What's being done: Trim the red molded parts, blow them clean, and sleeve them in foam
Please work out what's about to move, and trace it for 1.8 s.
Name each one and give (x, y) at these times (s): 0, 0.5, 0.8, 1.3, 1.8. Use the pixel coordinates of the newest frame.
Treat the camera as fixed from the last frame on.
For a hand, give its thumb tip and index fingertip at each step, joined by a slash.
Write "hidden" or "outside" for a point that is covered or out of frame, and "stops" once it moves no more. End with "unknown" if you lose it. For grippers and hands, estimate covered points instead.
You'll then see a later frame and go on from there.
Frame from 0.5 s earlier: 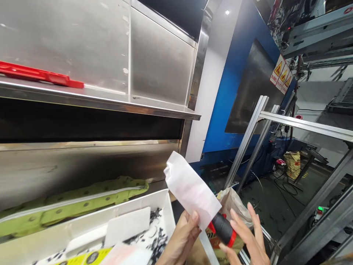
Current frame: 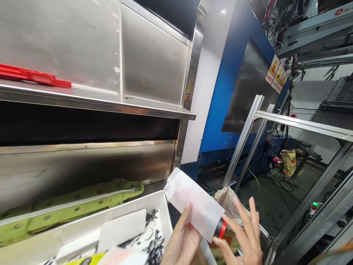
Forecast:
red molded part with black grip: (202, 212) (209, 223) (209, 226) (215, 220) (214, 221)
white foam sleeve: (194, 204) (205, 211) (210, 212) (211, 212) (215, 213)
left hand: (194, 202)/(199, 196) (203, 210)/(208, 209) (206, 209)/(215, 215) (208, 212)/(215, 210) (207, 212)/(217, 214)
right hand: (219, 232)/(221, 218) (230, 221)/(226, 220) (224, 220)/(222, 222) (239, 216)/(231, 216) (230, 218)/(224, 225)

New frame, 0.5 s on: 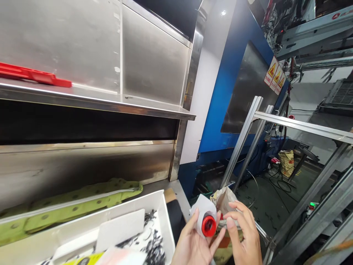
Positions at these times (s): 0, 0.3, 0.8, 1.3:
white foam sleeve: (204, 211) (209, 212) (209, 212) (213, 212)
left hand: (202, 210)/(207, 209) (204, 209)/(213, 215) (207, 212)/(213, 210) (205, 212)/(216, 214)
right hand: (229, 221)/(225, 220) (222, 219)/(221, 222) (237, 215)/(230, 216) (228, 218)/(223, 225)

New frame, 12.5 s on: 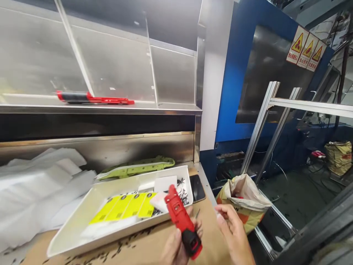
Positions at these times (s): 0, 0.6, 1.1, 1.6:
red molded part with black grip: (199, 211) (149, 257) (151, 236) (161, 210)
right hand: (215, 217)/(210, 210) (177, 264)/(179, 252) (176, 238)/(175, 232) (179, 218)/(176, 211)

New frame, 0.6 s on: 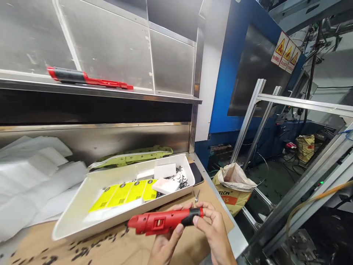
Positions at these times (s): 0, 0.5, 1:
red molded part with black grip: (165, 220) (166, 204) (169, 187)
left hand: (179, 223)/(178, 205) (179, 205)/(181, 195) (178, 190)/(178, 179)
right hand: (194, 217)/(191, 214) (190, 201)/(186, 199) (187, 191)/(182, 188)

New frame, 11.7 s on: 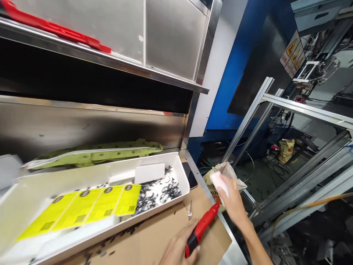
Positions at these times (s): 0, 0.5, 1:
pink-stained white sponge block: (219, 183) (211, 208) (211, 199)
right hand: (220, 187)/(218, 177) (210, 217)/(210, 200) (208, 218)/(215, 197)

